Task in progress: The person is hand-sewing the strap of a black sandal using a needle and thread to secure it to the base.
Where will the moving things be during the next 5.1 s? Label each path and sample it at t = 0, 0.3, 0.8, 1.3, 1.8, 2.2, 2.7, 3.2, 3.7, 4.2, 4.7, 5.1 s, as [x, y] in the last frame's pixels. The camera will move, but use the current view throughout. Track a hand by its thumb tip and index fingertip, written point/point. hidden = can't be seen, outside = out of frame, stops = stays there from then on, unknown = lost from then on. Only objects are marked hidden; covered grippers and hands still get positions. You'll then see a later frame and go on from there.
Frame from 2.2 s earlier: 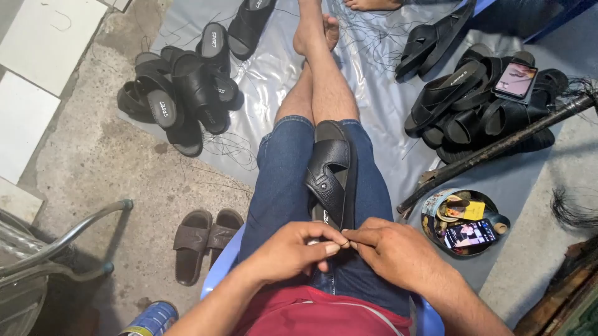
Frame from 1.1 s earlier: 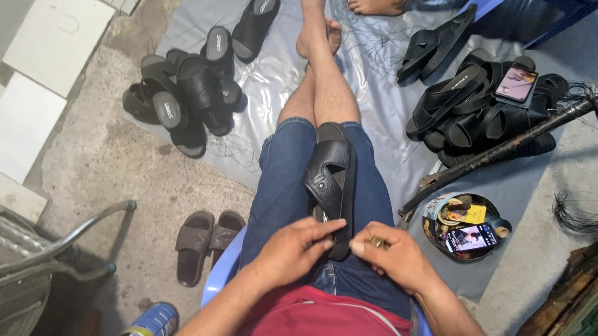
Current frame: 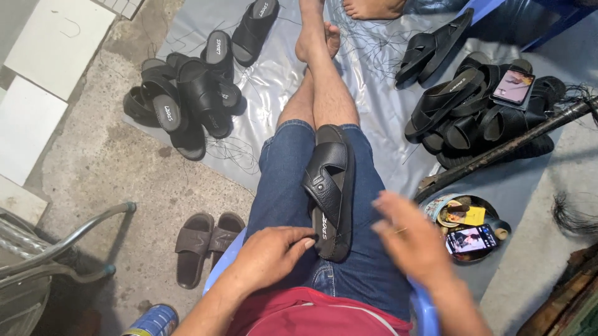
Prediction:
brass-handled sewing awl: [397, 231] [375, 234] [374, 232] [375, 238] [359, 226] [345, 235] [345, 235] [345, 237] [343, 232] [343, 235] [370, 230] [381, 225]
left hand: [307, 245]/[312, 236] [304, 248]/[308, 245] [329, 249]/[325, 225] [328, 252]/[332, 231] [155, 193]/[136, 175] [320, 248]/[323, 231] [330, 247]/[329, 242] [332, 248]/[332, 245] [307, 246]/[305, 245] [316, 238]/[316, 223] [323, 237]/[339, 219] [323, 240]/[339, 219]
right hand: [379, 230]/[379, 202] [360, 237]/[358, 233] [357, 234]/[356, 235] [358, 246]/[362, 249] [373, 238]/[356, 219] [367, 248]/[345, 238] [368, 244]/[347, 235] [364, 246]/[347, 238] [359, 244]/[347, 236] [357, 244]/[346, 237] [389, 244]/[369, 228] [362, 227]/[359, 226]

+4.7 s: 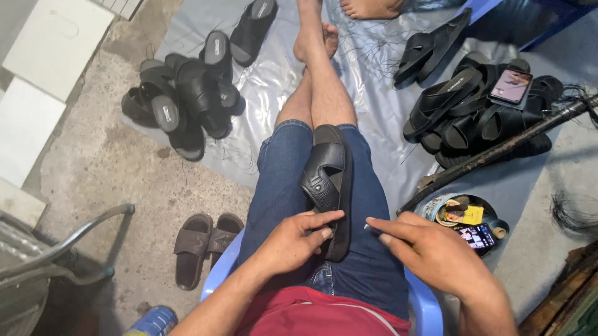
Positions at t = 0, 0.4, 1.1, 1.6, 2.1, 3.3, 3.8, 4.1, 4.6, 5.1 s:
brass-handled sewing awl: [372, 229] [383, 224] [375, 238] [355, 240] [523, 193] [375, 231] [363, 237] [356, 221] [348, 232] [346, 231]
left hand: [325, 235]/[341, 218] [325, 238]/[341, 218] [321, 239]/[339, 222] [315, 259]/[319, 213] [302, 239]/[306, 229] [322, 241]/[326, 230] [315, 239]/[322, 240] [123, 201]/[108, 186] [329, 242]/[326, 230] [334, 241]/[333, 235]
right hand: [391, 243]/[371, 227] [364, 226]/[361, 225] [358, 243]/[359, 247] [346, 246]/[332, 239] [551, 158]/[549, 171] [359, 232]/[357, 233] [345, 240]/[336, 229] [372, 236]/[355, 221] [370, 241]/[350, 231] [370, 238]/[350, 229]

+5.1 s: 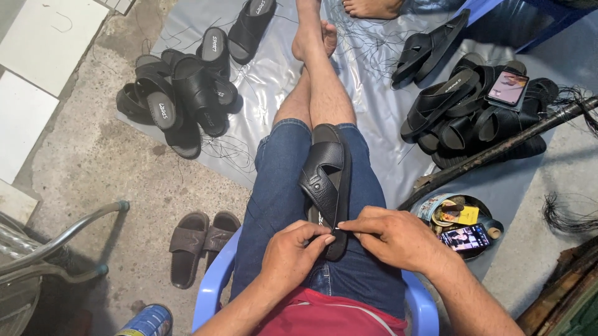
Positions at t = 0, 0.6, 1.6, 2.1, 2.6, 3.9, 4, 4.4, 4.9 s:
brass-handled sewing awl: [341, 231] [341, 233] [341, 232] [341, 232] [339, 231] [336, 229] [336, 228] [335, 229] [377, 234]
left hand: [329, 241]/[327, 235] [329, 244]/[331, 240] [327, 244]/[329, 238] [329, 244]/[331, 238] [328, 243]/[329, 238] [307, 244]/[308, 246] [322, 235]/[329, 236] [316, 240]/[317, 224] [314, 230]/[334, 213]
right hand: [365, 237]/[345, 228] [356, 241]/[346, 231] [351, 237]/[343, 228] [358, 239]/[343, 230] [358, 239]/[341, 229] [347, 238]/[337, 226] [346, 237]/[337, 226] [346, 239]/[337, 229] [356, 247]/[359, 216]

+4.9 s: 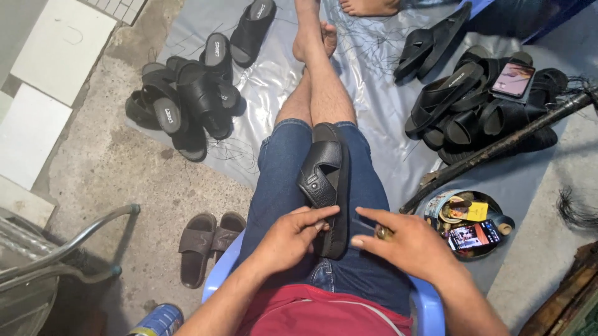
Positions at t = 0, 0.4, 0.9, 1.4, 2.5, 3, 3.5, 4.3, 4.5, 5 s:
brass-handled sewing awl: [381, 231] [365, 225] [341, 232] [429, 201] [372, 229] [359, 220] [342, 225] [349, 228] stops
left hand: [317, 230]/[336, 212] [322, 251]/[318, 218] [313, 231]/[313, 215] [311, 243]/[314, 232] [298, 243]/[307, 245] [303, 247]/[294, 212] [330, 244]/[324, 213] [336, 241]/[335, 214] stops
right hand: [359, 245]/[363, 214] [352, 232]/[350, 230] [329, 237]/[325, 230] [405, 202]/[411, 174] [356, 234]/[354, 233] [345, 228]/[346, 225] [366, 241]/[344, 226] [362, 239]/[353, 225] [362, 237]/[349, 225] [355, 234]/[348, 226]

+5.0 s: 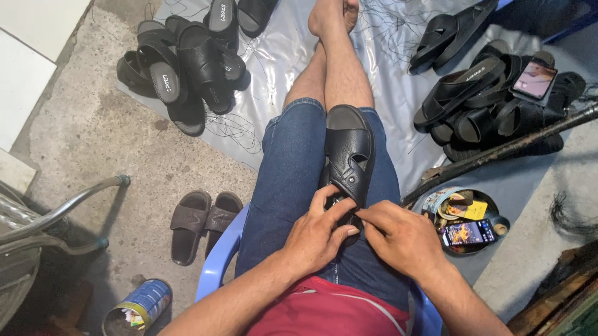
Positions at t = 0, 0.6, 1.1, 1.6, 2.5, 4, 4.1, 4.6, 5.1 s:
black cross-strap sandal: [348, 171] [345, 178] [346, 176] [340, 177] [343, 174] [338, 176] stops
brass-handled sewing awl: [361, 217] [353, 214] [353, 215] [358, 217] [366, 222] outside [553, 204] [369, 218] [376, 225]
left hand: [350, 230]/[351, 203] [306, 259]/[312, 252] [327, 220]/[331, 209] [328, 225]/[351, 210] [343, 242]/[348, 230] [339, 241]/[342, 232] [338, 243]/[342, 234] [318, 234]/[323, 226] [338, 237]/[328, 208]
right hand: [369, 224]/[363, 215] [372, 227]/[359, 216] [368, 227]/[357, 216] [405, 230]/[381, 210] [365, 225]/[364, 220] outside [516, 198]/[516, 185] [356, 217]/[354, 207] [359, 220]/[356, 211]

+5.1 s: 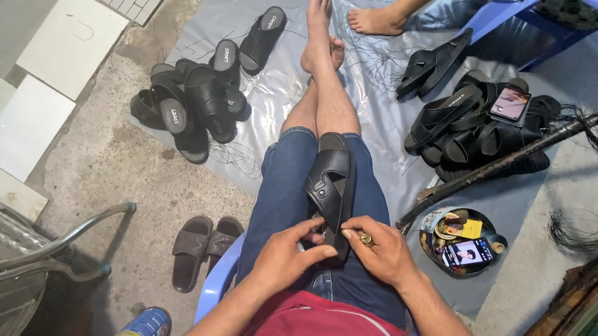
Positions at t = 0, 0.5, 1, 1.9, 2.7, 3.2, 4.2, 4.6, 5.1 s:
brass-handled sewing awl: [365, 239] [371, 236] [376, 236] [340, 226] [337, 224] [335, 224] [336, 224] stops
left hand: [329, 251]/[321, 223] [313, 238]/[322, 223] [240, 226]/[228, 209] [324, 244]/[317, 212] [323, 242]/[317, 214] [322, 243]/[318, 215] [322, 243]/[319, 214] [321, 243]/[317, 215] [320, 247]/[325, 216]
right hand: [349, 234]/[346, 225] [353, 235]/[350, 228] [357, 236]/[354, 232] stops

